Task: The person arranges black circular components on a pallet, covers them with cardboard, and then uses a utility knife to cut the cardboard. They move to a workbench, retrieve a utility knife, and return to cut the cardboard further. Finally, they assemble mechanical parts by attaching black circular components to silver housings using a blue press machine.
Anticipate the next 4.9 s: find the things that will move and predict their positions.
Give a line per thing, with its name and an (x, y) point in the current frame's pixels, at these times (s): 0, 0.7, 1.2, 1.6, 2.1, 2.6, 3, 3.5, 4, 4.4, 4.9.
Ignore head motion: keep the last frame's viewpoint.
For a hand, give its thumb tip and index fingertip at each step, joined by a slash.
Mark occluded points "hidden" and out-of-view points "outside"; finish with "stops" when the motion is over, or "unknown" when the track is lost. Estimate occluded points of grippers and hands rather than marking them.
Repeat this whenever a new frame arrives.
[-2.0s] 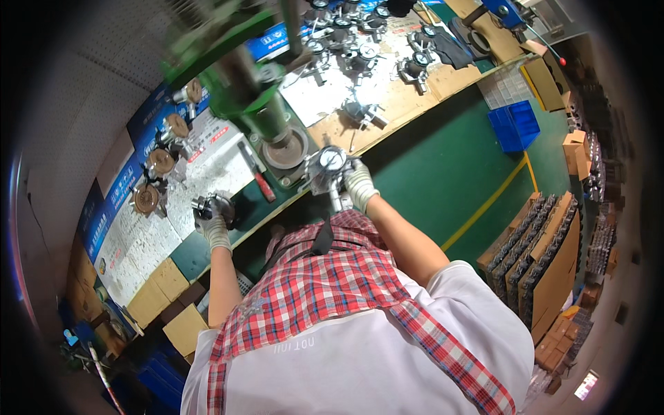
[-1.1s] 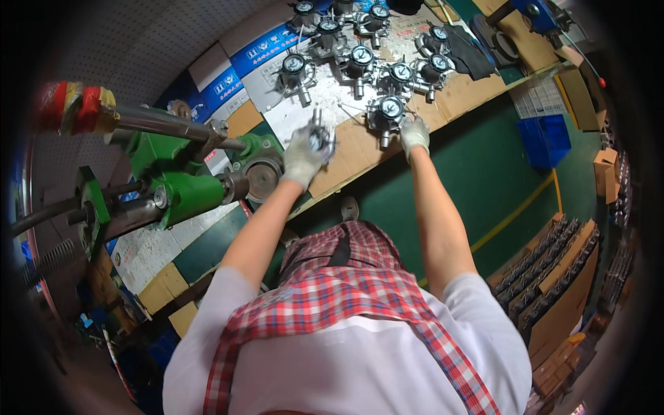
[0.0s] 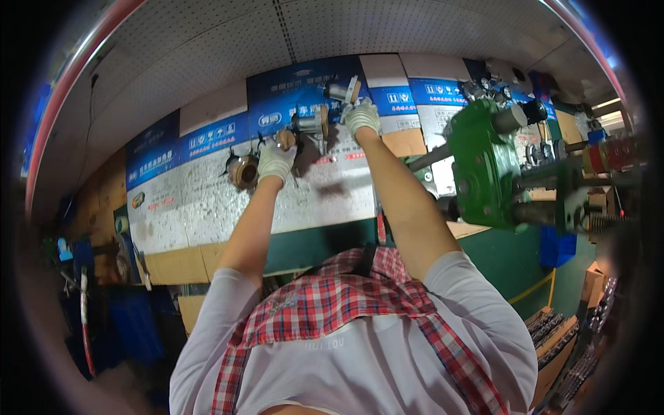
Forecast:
silver housing with black motor cap: (343, 95) (454, 87) (447, 87) (447, 87) (447, 87) (447, 87) (447, 87) (447, 87) (447, 87) hidden hidden
silver housing with black motor cap: (311, 124) (311, 124) (324, 117) (439, 113) (435, 105) (435, 105) (435, 105) (435, 105) (435, 105) hidden hidden
silver housing with black motor cap: (282, 141) (286, 147) (288, 146) (293, 143) (276, 141) (417, 252) (474, 211) (481, 214) (481, 214) hidden hidden
silver housing with black motor cap: (243, 171) (243, 171) (243, 171) (243, 171) (245, 172) (292, 201) (458, 240) (448, 173) (447, 178) hidden hidden
left hand: (291, 149)/(267, 136) (296, 156)/(278, 145) (295, 155)/(278, 142) (300, 155)/(283, 137) (251, 172)/(236, 162) (291, 201)/(288, 184) (452, 246)/(460, 230) (452, 191)/(456, 171) (442, 183)/(437, 177) (602, 199)/(603, 194) (599, 232)/(601, 231)
right hand: (347, 106)/(365, 99) (444, 83)/(454, 90) (330, 120)/(346, 112) (439, 120)/(438, 123) (284, 148)/(296, 134) (428, 247)/(428, 236) (478, 209)/(478, 203) (491, 263)/(492, 254) (525, 284)/(523, 280) (564, 251)/(562, 247) (585, 273)/(584, 271)

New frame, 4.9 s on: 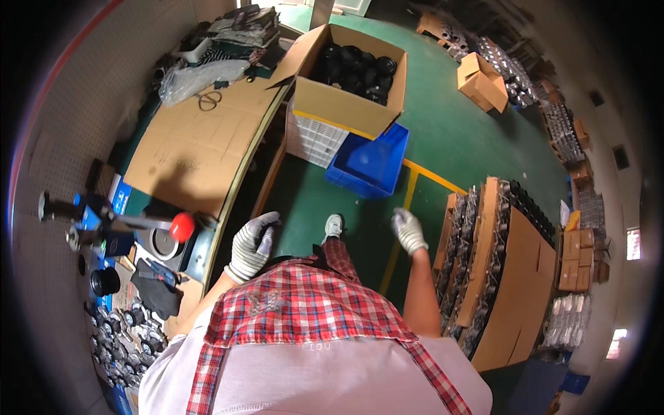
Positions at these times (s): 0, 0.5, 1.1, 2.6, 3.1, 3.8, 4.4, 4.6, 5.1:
stack of black plastic discs: hidden hidden hidden (315, 57) (304, 63) (314, 57) (305, 61) (308, 54) (300, 60)
left hand: (267, 229)/(273, 215) (275, 168)/(273, 156) (310, 60)/(313, 59) (299, 44)/(319, 56) (288, 49)/(308, 58) (297, 49)/(314, 55) (295, 49)/(308, 55) (301, 46)/(312, 49) (304, 64)/(305, 56)
right hand: (394, 214)/(393, 208) (381, 99)/(380, 92) (378, 93)/(375, 84) (323, 52)/(330, 53) (359, 79)/(362, 67) (323, 45)/(328, 47) (358, 57)/(362, 54) (339, 28)/(338, 24) (341, 49)/(343, 51)

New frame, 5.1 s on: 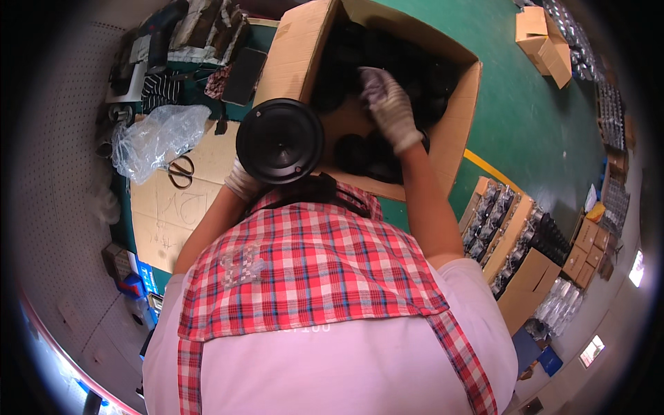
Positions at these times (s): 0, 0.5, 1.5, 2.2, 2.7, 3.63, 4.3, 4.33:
stack of black plastic discs: (280, 141) (264, 141) (251, 128) (274, 108) (242, 122) (226, 174) (268, 281) (270, 290)
left hand: (289, 152)/(288, 120) (270, 148)/(271, 122) (278, 155)/(279, 126) (282, 133)/(283, 106) (273, 139)/(270, 110) (213, 194)/(230, 176) (254, 306)/(266, 294) (254, 313)/(264, 301)
right hand: (356, 91)/(361, 78) (375, 108)/(376, 104) (359, 125)/(362, 106) (308, 137)/(289, 127) (353, 102)/(340, 78) (185, 192)/(190, 177) (235, 278)/(235, 272) (236, 288)/(236, 281)

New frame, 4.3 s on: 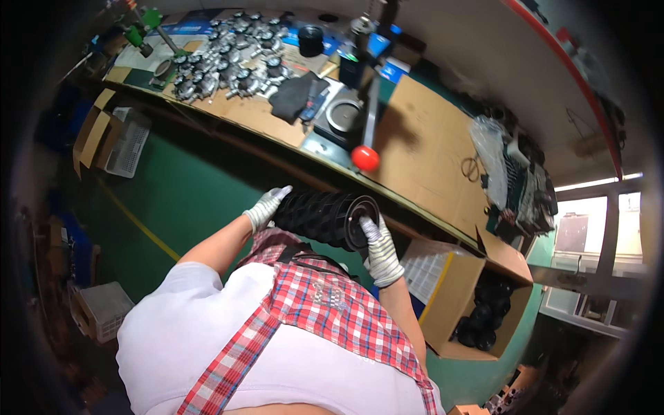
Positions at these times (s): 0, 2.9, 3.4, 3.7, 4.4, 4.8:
silver housing with black motor cap: (247, 80) (250, 70) (252, 76) (255, 81) (265, 82) (274, 93)
stack of black plastic discs: (325, 218) (255, 33) stops
dark grey cloth: (295, 96) (306, 89) (346, 147) (387, 179) hidden hidden
left hand: (290, 182)/(293, 191) (252, 93)/(258, 72) (249, 95)/(259, 77) (255, 100)/(262, 85) (269, 100)/(269, 85) (275, 111)/(278, 92)
right hand: (365, 211)/(360, 202) (305, 107)/(304, 102) (371, 157)/(376, 163) (397, 183)/(406, 192) (343, 74)/(351, 83) (350, 67)/(354, 73)

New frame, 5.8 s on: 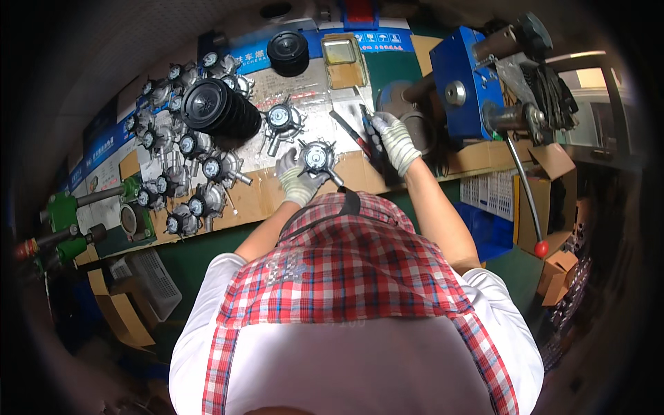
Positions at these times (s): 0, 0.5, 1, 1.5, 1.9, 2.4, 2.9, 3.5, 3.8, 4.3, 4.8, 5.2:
silver housing with black motor cap: (317, 160) (328, 149) (319, 159) (277, 167) (234, 176) (255, 175) (311, 198) (373, 185) (397, 180) (416, 146) stops
black plastic impeller disc: (287, 48) (287, 48) (287, 48) (287, 48) (287, 48) (285, 48) (306, 169) (380, 177) (409, 144) (415, 124) (417, 120) (422, 118)
thin pale glue brush: (358, 114) (346, 115) (340, 123) (354, 62) (351, 64) (348, 68) stops
left hand: (325, 173)/(301, 152) (339, 148)/(325, 151) (330, 158)/(309, 160) (276, 162)/(282, 165) (233, 180)/(243, 172) (255, 188)/(256, 178) (308, 159)/(302, 139) (380, 166)/(375, 141) (403, 181)/(389, 170) (420, 135)/(417, 115) (425, 144)/(413, 99) (429, 135)/(416, 98)
right hand: (372, 117)/(368, 117) (377, 131)/(363, 112) (360, 128)/(355, 123) (356, 74)/(362, 74) (325, 57)/(338, 44) (297, 38)/(298, 29) (321, 137)/(322, 134) (405, 157)/(399, 151) (422, 126)/(412, 130) (425, 122)/(437, 103) (419, 117)/(425, 109) (530, 183)/(511, 171)

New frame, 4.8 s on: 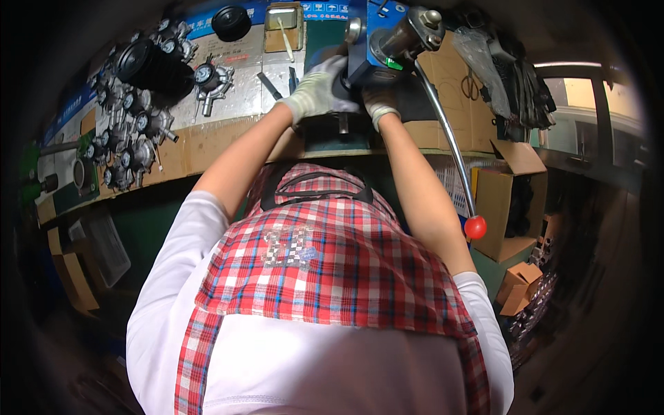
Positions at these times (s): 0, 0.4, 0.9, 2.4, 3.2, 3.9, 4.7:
silver housing with black motor cap: (342, 112) (339, 110) (342, 110) (344, 107) (300, 136) (232, 95) (249, 117)
black plastic impeller disc: (348, 85) (347, 79) (347, 81) (345, 82) (294, 106) (241, 149) (264, 164)
left hand: (348, 106)/(338, 59) (353, 96)/(343, 58) (353, 95)/(343, 57) (340, 74)/(328, 70) (295, 106)/(274, 94) (209, 128)/(220, 111) (250, 136)/(264, 114)
right hand: (355, 85)/(365, 79) (459, 136)/(442, 130) (401, 151)/(404, 155) (383, 124)/(389, 123) (317, 107)/(321, 106) (257, 148)/(248, 122) (271, 193)/(271, 161)

